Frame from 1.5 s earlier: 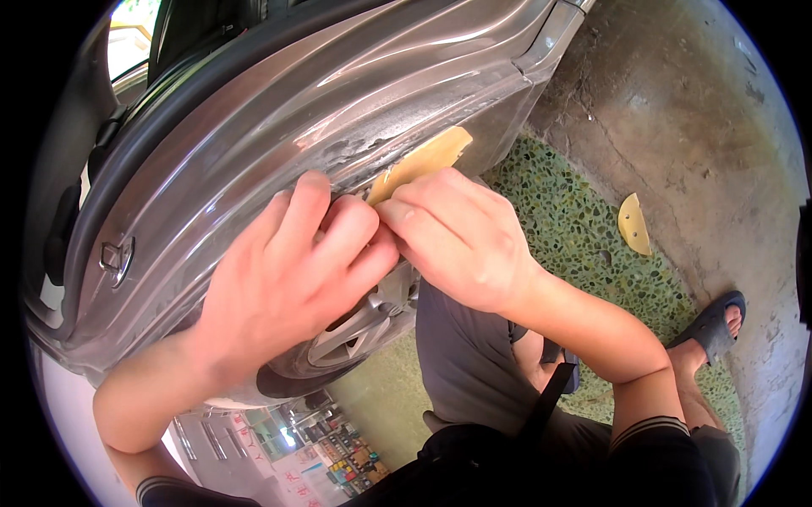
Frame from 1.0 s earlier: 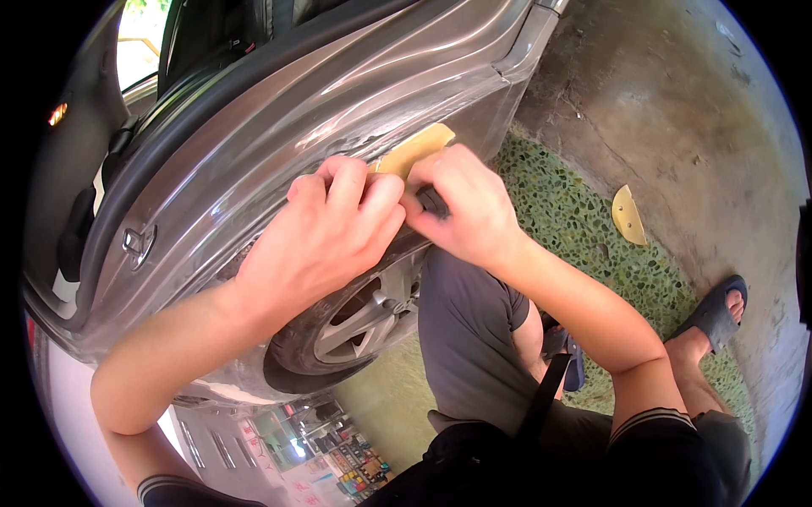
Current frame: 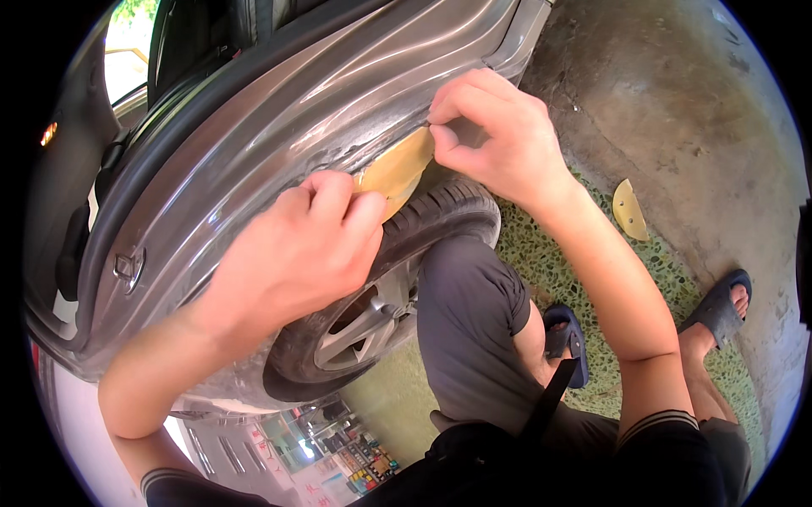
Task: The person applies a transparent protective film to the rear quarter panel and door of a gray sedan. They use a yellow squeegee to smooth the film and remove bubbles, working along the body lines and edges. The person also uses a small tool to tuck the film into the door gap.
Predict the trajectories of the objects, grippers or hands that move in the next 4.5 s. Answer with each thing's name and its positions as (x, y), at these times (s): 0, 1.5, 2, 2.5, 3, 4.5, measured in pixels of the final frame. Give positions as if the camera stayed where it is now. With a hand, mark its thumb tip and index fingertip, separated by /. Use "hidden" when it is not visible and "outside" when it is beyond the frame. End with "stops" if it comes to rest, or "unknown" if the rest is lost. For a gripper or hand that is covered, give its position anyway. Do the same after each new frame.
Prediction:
left hand: (335, 236)/(337, 226) (325, 253)/(332, 236) (335, 257)/(342, 238) (316, 239)/(327, 223) (338, 238)/(335, 226) (311, 183)/(319, 164)
right hand: (441, 129)/(449, 119) (445, 126)/(450, 114) (447, 125)/(451, 116) (349, 274)/(364, 235) (338, 250)/(356, 254) (334, 255)/(357, 253)

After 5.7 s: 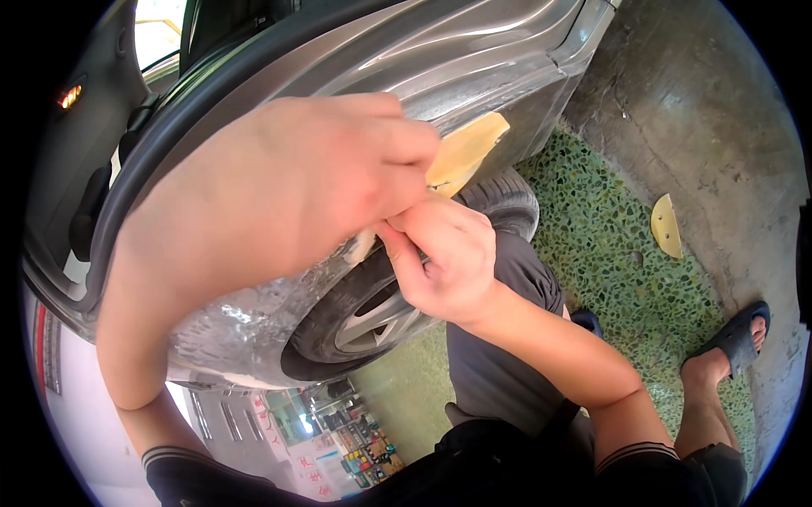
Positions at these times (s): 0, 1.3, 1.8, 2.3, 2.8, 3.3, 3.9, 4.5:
left hand: (363, 217)/(365, 200) (326, 150)/(337, 130) (331, 193)/(338, 160) (323, 223)/(316, 224) (329, 202)/(327, 196) (337, 173)/(347, 163) (368, 121)/(373, 121) (371, 121)/(383, 116)
right hand: (382, 220)/(396, 229) (380, 276)/(386, 271) (425, 298)/(431, 289) (414, 294)/(432, 290) (476, 262)/(493, 267) (412, 230)/(410, 196) (415, 217)/(388, 187) (424, 208)/(405, 188)

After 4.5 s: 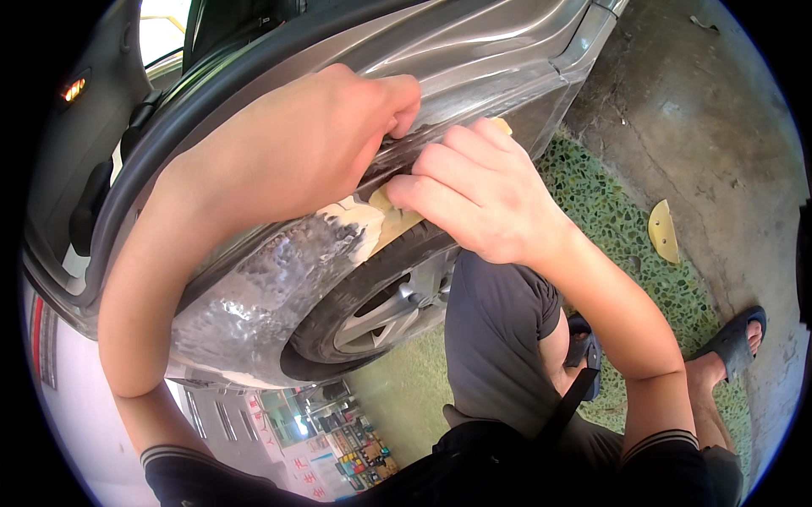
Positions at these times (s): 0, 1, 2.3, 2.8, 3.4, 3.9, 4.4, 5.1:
left hand: (380, 124)/(391, 119) (384, 183)/(365, 161) (422, 148)/(423, 142) (439, 149)/(427, 139) (437, 136)/(427, 131) (424, 136)/(431, 126) (410, 144)/(422, 136) (399, 156)/(432, 144)
right hand: (429, 211)/(411, 190) (468, 176)/(476, 153) (513, 103)/(514, 92) (514, 107)/(513, 94) (505, 131)/(504, 110) (507, 133)/(512, 110) stops

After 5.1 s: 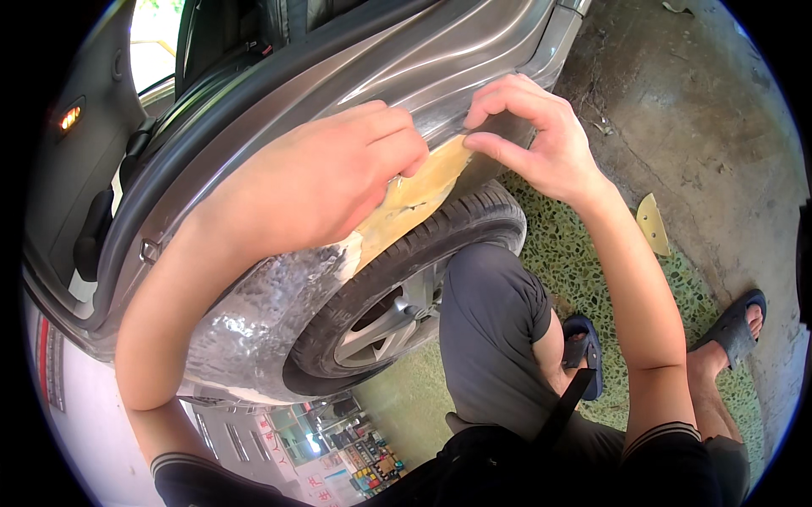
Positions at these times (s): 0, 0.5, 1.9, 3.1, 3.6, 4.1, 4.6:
left hand: (373, 180)/(401, 167) (370, 170)/(395, 160) (372, 173)/(395, 160) (404, 169)/(432, 128) (337, 227)/(350, 184) (359, 259)/(406, 188) (365, 262)/(405, 189)
right hand: (475, 142)/(479, 121) (458, 166)/(466, 123) (482, 136)/(480, 125) (470, 147)/(485, 137) (494, 161)/(484, 144) (493, 151)/(478, 137) (489, 164)/(479, 146)

